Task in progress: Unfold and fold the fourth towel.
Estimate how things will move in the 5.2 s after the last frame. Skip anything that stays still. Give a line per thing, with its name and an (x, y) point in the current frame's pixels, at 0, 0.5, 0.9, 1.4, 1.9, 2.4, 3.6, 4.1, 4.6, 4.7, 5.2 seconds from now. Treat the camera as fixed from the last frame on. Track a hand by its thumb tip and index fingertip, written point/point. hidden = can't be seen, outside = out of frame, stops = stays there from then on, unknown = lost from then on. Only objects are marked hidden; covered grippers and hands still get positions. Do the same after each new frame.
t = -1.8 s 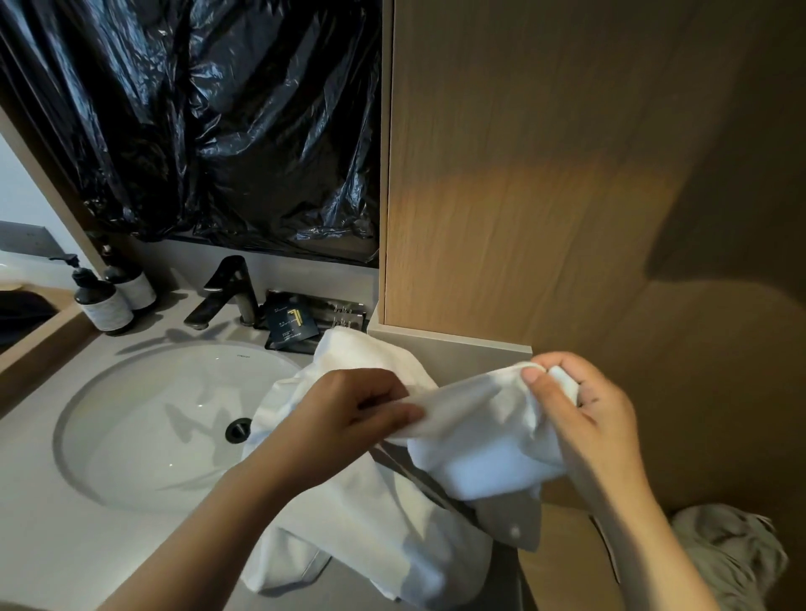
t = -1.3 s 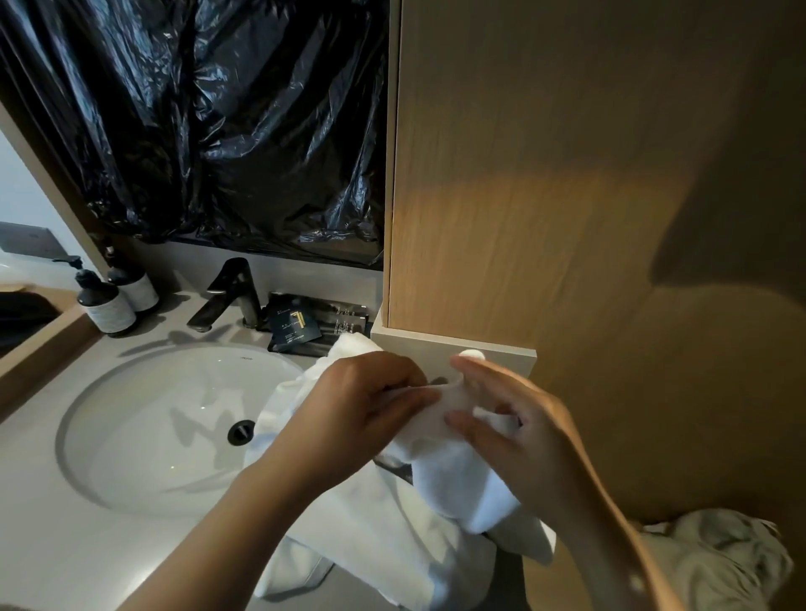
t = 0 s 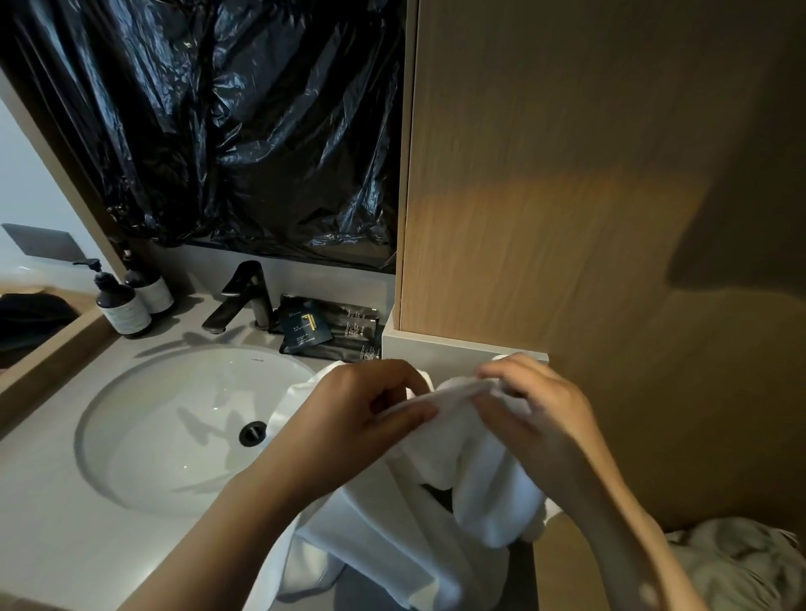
white towel: (453, 454) (461, 420) (450, 420) (459, 423) (453, 435) (446, 449) (436, 461) (437, 449) (430, 411) (430, 393) (409, 396)
left hand: (434, 403)/(426, 406) (350, 390)/(353, 394) (354, 378)/(352, 400) (380, 376)/(385, 344) (391, 371)/(403, 359) (392, 377)/(403, 360) (413, 377)/(425, 365) (403, 357)/(419, 338) (393, 277)/(409, 255) (390, 248)/(407, 226) (362, 249)/(375, 228)
right hand: (477, 390)/(466, 386) (553, 351)/(548, 343) (543, 349)/(542, 347) (511, 368)/(518, 349) (479, 383)/(477, 384) (435, 373)/(441, 388) (425, 365)/(433, 376) (430, 351)/(427, 365) (430, 304)/(436, 325) (439, 294)/(447, 317) (444, 301)/(444, 323)

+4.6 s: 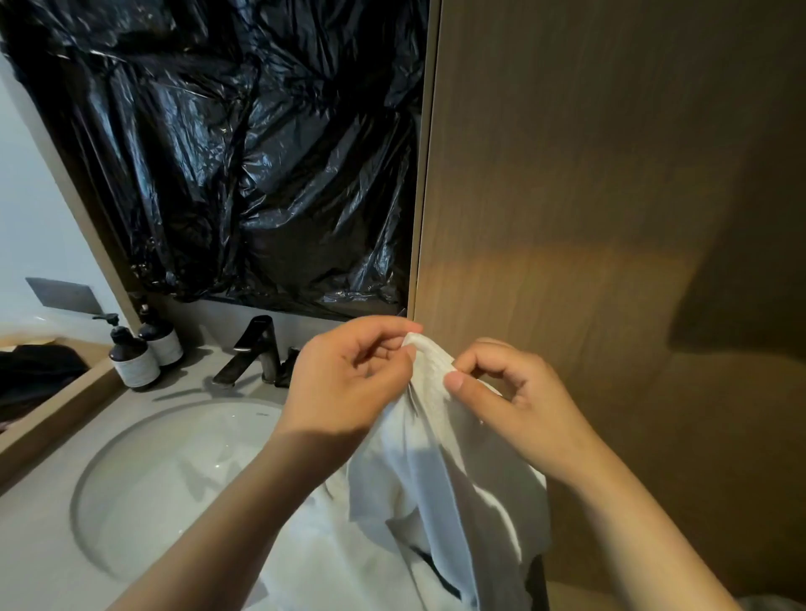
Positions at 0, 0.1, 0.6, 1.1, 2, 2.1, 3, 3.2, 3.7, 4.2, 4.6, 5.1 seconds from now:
white towel: (447, 485) (447, 466) (425, 467) (415, 482) (466, 499) (473, 498) (489, 444) (518, 380) (542, 269) (562, 264) (558, 260) (514, 329)
left hand: (410, 349)/(425, 329) (407, 323)/(424, 303) (380, 322)/(394, 304) (385, 337)/(403, 322) (426, 326)/(443, 309) (423, 321)/(440, 303) (401, 262)/(415, 250) (391, 195)/(405, 177) (362, 16)/outside (355, 36)/(365, 14) (359, 29)/(372, 10) (518, 138)/(517, 126)
right hand: (445, 375)/(451, 396) (454, 365)/(462, 388) (457, 370)/(457, 391) (462, 403)/(464, 427) (575, 514)/(566, 512) (581, 520)/(579, 509) (694, 417)/(721, 435) (783, 310)/(799, 303) outside outside outside (726, 175)/(734, 164)

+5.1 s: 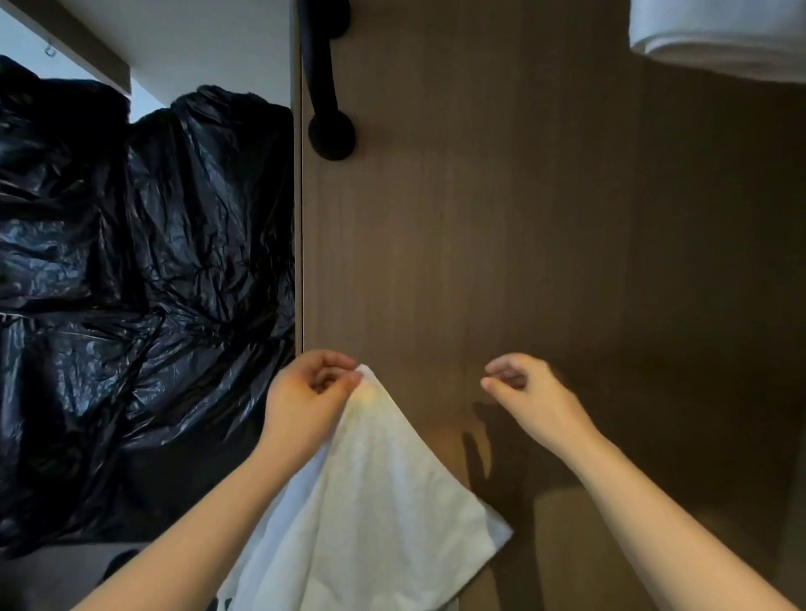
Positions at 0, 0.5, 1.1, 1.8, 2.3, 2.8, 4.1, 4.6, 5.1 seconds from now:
white towel: (371, 517) outside outside (436, 586) (427, 597) (433, 606) (445, 564) (434, 550) (426, 540)
left hand: (355, 374)/(352, 368) (392, 492)/(388, 484) (383, 541)/(381, 534) (373, 536)/(361, 555) (360, 569)/outside (331, 608)/outside (293, 497)/(293, 506) (282, 465)/(269, 481) (284, 434)/(287, 438)
right hand: (482, 380)/(485, 373) (415, 500)/(403, 503) (412, 490)/(404, 502) (435, 393)/(427, 406) (454, 387)/(447, 399) (472, 387)/(464, 397) (546, 378)/(542, 375) (557, 381)/(560, 381) (577, 390)/(576, 390)

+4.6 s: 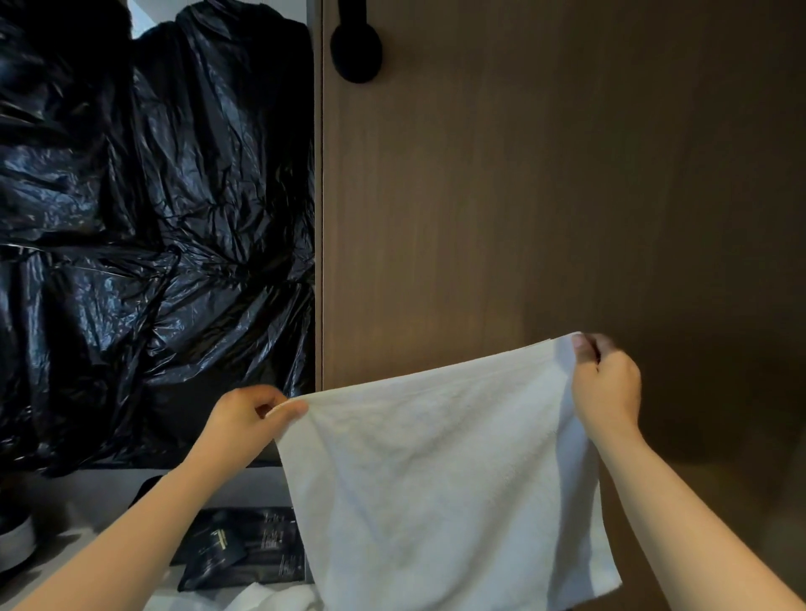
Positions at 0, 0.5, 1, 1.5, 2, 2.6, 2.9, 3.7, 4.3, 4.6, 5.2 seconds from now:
white towel: (451, 485) (444, 476) (432, 477) (411, 501) (412, 552) outside outside outside (464, 593) (477, 572) (475, 560)
left hand: (304, 404)/(292, 417) (306, 374)/(308, 378) (312, 355)/(309, 363) (363, 364)/(358, 380) (408, 413)/(394, 421) (455, 509)/(452, 501) (429, 539)/(432, 541) (450, 579)/(438, 560) outside outside (355, 545)/(313, 588)
right hand: (582, 332)/(583, 334) (602, 342)/(598, 344) (591, 356)/(591, 361) (580, 429)/(576, 438) (554, 487)/(564, 483) (454, 518)/(436, 514) (467, 519)/(453, 537) (484, 491)/(468, 504) (518, 415)/(509, 433) (537, 390)/(528, 406) (562, 374)/(557, 402)

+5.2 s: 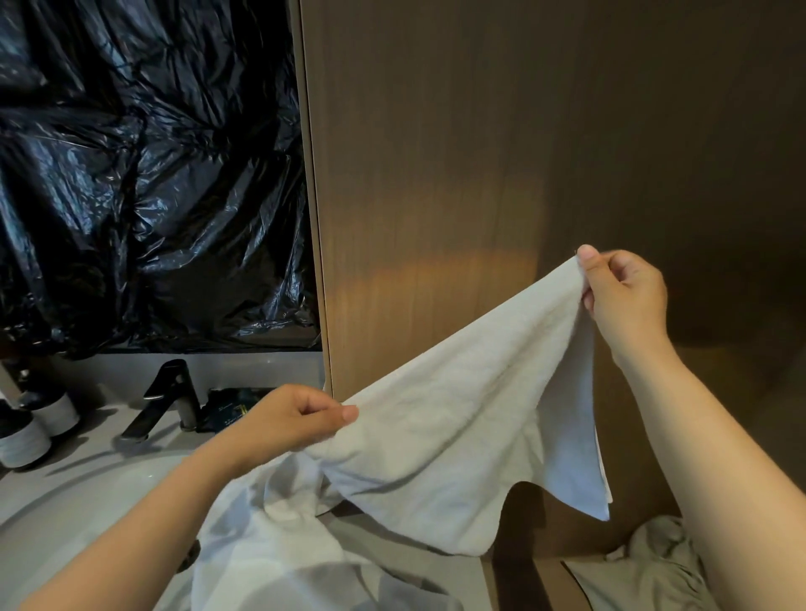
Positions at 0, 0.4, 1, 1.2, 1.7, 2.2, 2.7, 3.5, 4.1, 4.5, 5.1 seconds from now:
white towel: (479, 422) (470, 424) (467, 429) (462, 428) (453, 390) (445, 380) (446, 406) (450, 466) (430, 491) (421, 495) (422, 494)
left hand: (361, 409)/(323, 444) (330, 427)/(345, 416) (313, 436)/(336, 440) (326, 451)/(311, 455) (299, 332)/(294, 333) (284, 258)/(286, 258) (305, 271)/(303, 276) (416, 348)/(422, 346) (425, 392)/(425, 381) (414, 392)/(414, 381) (421, 394)/(419, 381)
right hand: (587, 245)/(577, 278) (580, 263)/(572, 294) (566, 269)/(562, 300) (565, 270)/(562, 301) (590, 252)/(586, 277) (623, 241)/(607, 273) (609, 272)/(604, 297) (527, 343)/(520, 344) (475, 382)/(454, 362) (463, 414)/(442, 374) (444, 386)/(437, 384)

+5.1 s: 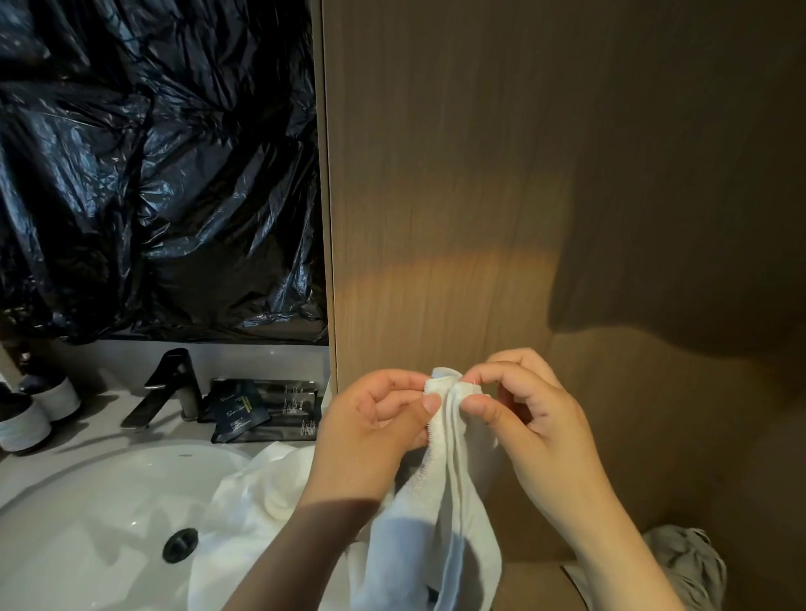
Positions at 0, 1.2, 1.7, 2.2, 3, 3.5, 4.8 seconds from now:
white towel: (435, 510) (419, 480) (419, 440) (424, 408) (446, 399) (460, 387) (407, 421)
left hand: (436, 401)/(433, 387) (409, 362)/(404, 338) (405, 296)/(403, 276) (391, 271)/(385, 251) (371, 286)/(386, 261) (389, 285)/(418, 268) (417, 293)/(383, 260)
right hand: (462, 395)/(455, 392) (459, 415)/(463, 414) (501, 388)/(516, 387) (516, 331)/(532, 338) (500, 317)/(530, 336) (538, 284)/(537, 275) (470, 273)/(465, 311)

